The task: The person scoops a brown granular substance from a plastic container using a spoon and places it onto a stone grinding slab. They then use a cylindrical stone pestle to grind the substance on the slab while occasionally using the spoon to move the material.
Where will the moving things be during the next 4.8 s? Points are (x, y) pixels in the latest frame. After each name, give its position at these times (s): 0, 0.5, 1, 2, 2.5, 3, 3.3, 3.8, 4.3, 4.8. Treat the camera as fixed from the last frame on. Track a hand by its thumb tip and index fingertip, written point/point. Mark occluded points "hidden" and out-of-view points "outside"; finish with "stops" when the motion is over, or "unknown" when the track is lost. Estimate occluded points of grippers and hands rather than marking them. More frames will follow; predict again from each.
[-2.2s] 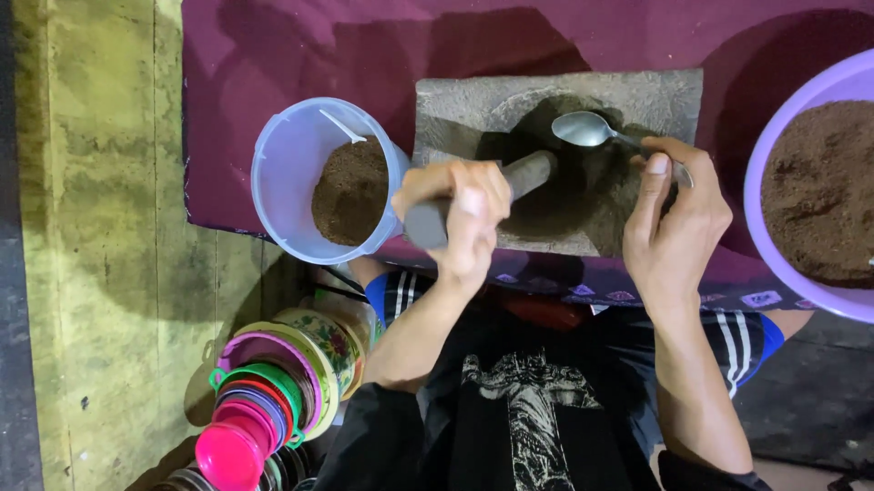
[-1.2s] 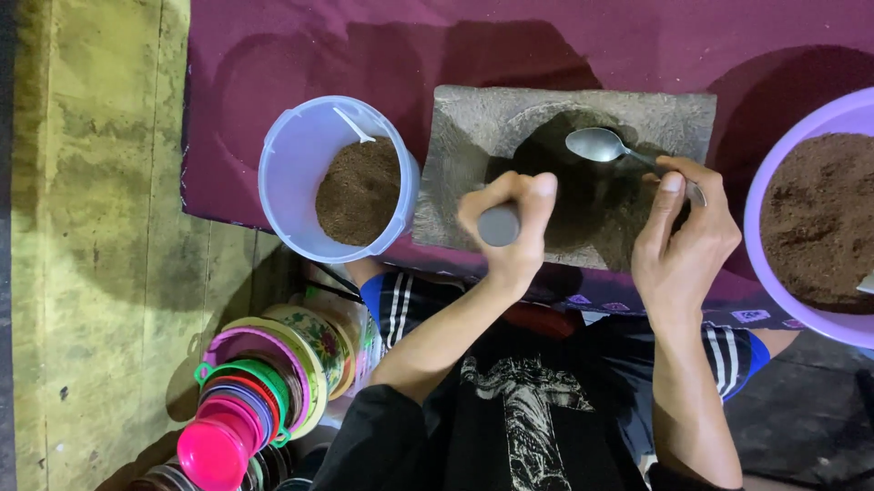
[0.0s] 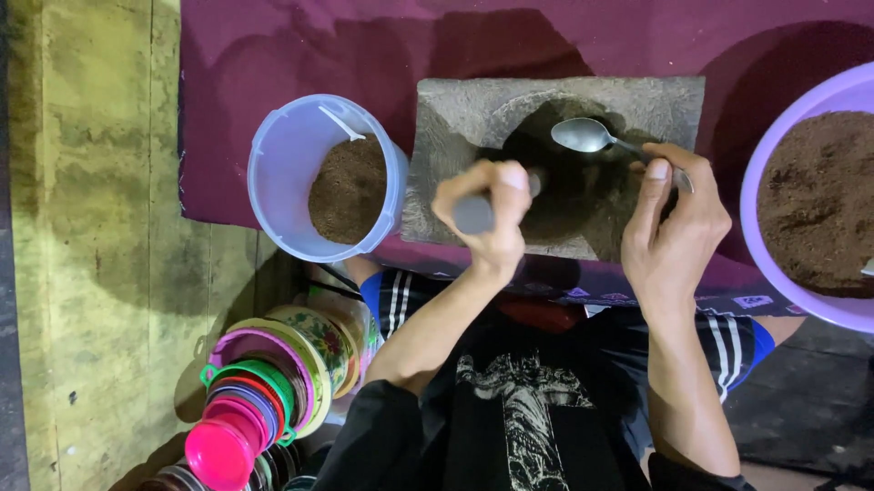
cylindrical stone pestle: (492, 203) (509, 201) (504, 199) (484, 198) (495, 195) (517, 212) (475, 206) (410, 223) (403, 225) (405, 209)
metal spoon: (619, 143) (626, 135) (622, 140) (627, 138) (624, 142) (630, 144) (622, 159) (551, 184) (537, 182) (554, 168)
left hand: (512, 172)/(523, 200) (516, 173)/(516, 217) (524, 200)/(496, 242) (447, 208)/(439, 226) (502, 175)/(499, 212) (553, 174)/(518, 223) (468, 183)/(474, 223) (306, 230)/(345, 256) (326, 273)/(363, 277) (325, 272)/(367, 268)
right hand: (661, 163)/(651, 150) (669, 159)/(655, 147) (668, 159)/(654, 149) (671, 157)/(654, 147) (668, 160)/(654, 152) (673, 163)/(656, 153) (637, 171)/(626, 165) (560, 191)/(555, 192) (554, 201)/(545, 180) (571, 182)/(575, 171)

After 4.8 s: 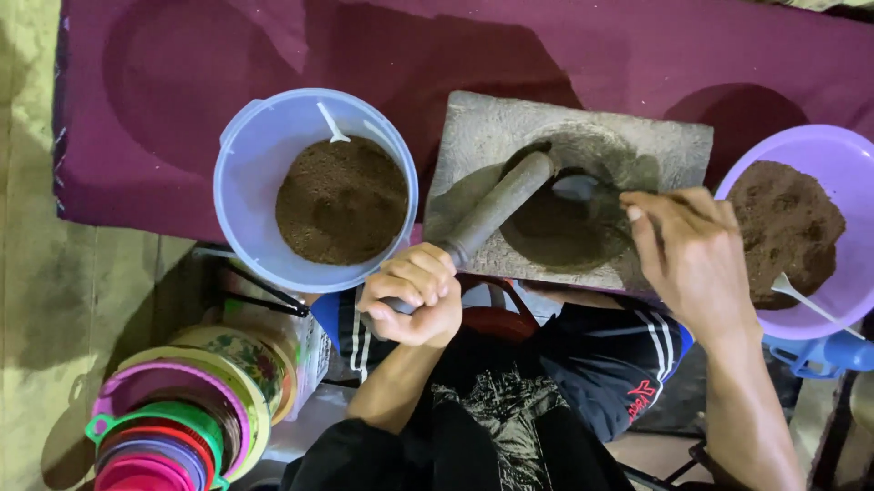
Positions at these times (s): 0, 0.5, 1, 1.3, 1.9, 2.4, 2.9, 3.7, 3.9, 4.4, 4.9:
cylindrical stone pestle: (470, 235) (485, 217) (474, 218) (471, 221) (479, 217) (486, 217) (478, 226) stops
metal spoon: (612, 198) (654, 192) (607, 187) (583, 194) (642, 176) (615, 166) (607, 188) (592, 180) (587, 194) (571, 192) (589, 197)
left hand: (373, 308)/(418, 301) (358, 270)/(412, 273) (358, 270)/(412, 275) (361, 269)/(412, 275) (362, 271)/(416, 274) (358, 318)/(419, 287) (373, 305)/(418, 286) (386, 316)/(416, 287) (383, 314)/(414, 285) stops
right hand: (636, 214)/(630, 201) (699, 213)/(687, 205) (630, 192)/(619, 188) (614, 194)/(603, 190) (671, 178)/(662, 181) (634, 183)/(627, 176) (631, 220)/(619, 203) (607, 210)/(597, 188) (604, 219)/(593, 198) (595, 234)/(580, 208) (611, 236)/(597, 214)

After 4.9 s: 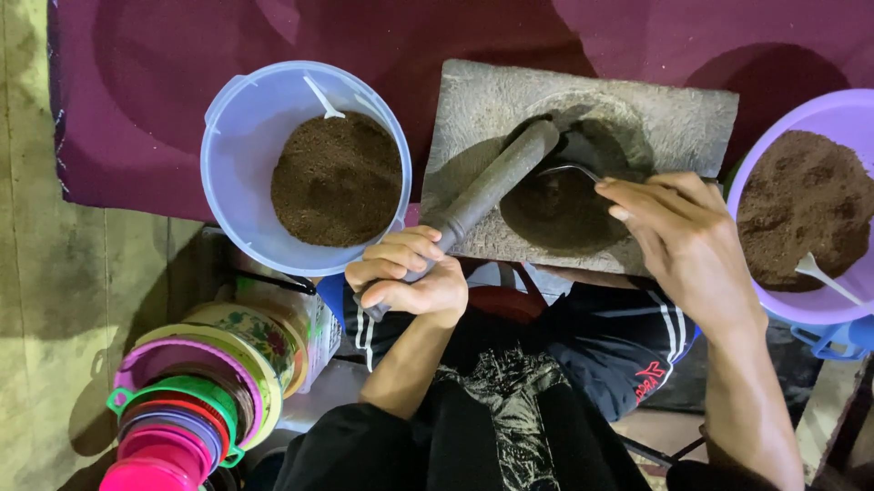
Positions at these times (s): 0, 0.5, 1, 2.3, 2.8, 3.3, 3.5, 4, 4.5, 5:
metal spoon: (593, 175) (599, 214) (582, 178) (592, 152) (593, 152) (589, 163) (622, 181) (573, 178) (604, 168) (606, 193)
left hand: (367, 300)/(397, 268) (365, 305)/(394, 268) (363, 307)/(392, 267) (367, 314)/(395, 269) (369, 311)/(396, 266) (371, 306)/(400, 266) (373, 309)/(402, 269) (375, 312)/(402, 271) (373, 319)/(398, 271) (368, 324)/(397, 268)
right hand: (616, 217)/(600, 193) (628, 231)/(623, 216) (606, 192)/(599, 183) (608, 188)/(601, 164) (606, 187)/(594, 167) (610, 180)/(606, 170) (634, 188)/(634, 191) (585, 197)/(585, 183) (621, 184)/(621, 174) (633, 203)/(629, 194)

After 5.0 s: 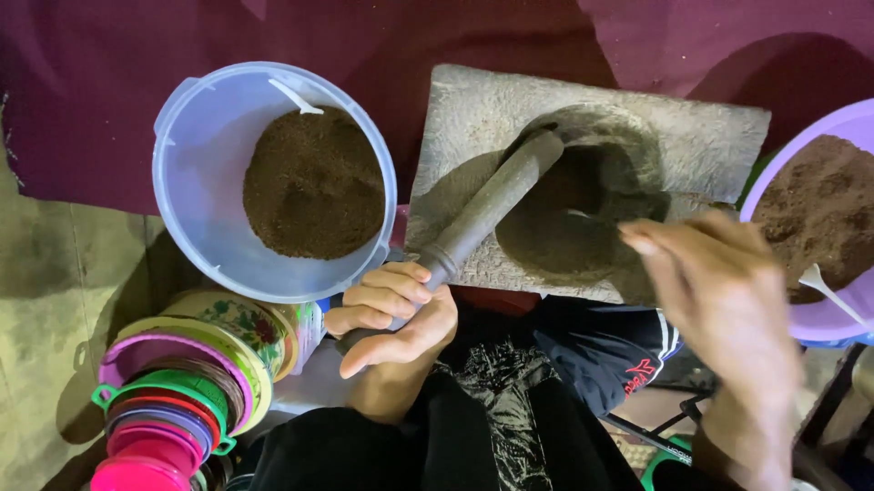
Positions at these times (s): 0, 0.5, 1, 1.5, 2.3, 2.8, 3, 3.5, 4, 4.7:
cylindrical stone pestle: (463, 236) (466, 230) (474, 228) (475, 231) (471, 231) (467, 241) (467, 239) (454, 251) (454, 249) (461, 243)
metal spoon: (613, 225) (614, 202) (606, 243) (597, 238) (646, 210) (605, 202) (587, 201) (568, 194) (572, 191) (603, 183)
right hand: (642, 240)/(638, 228) (642, 228)/(641, 219) (636, 263)/(635, 253) (612, 268)/(617, 263) (673, 238)/(676, 224) (618, 229)/(628, 200) (599, 235)/(596, 205) (579, 232)/(568, 199) (596, 221)/(583, 201) (609, 224)/(598, 198)

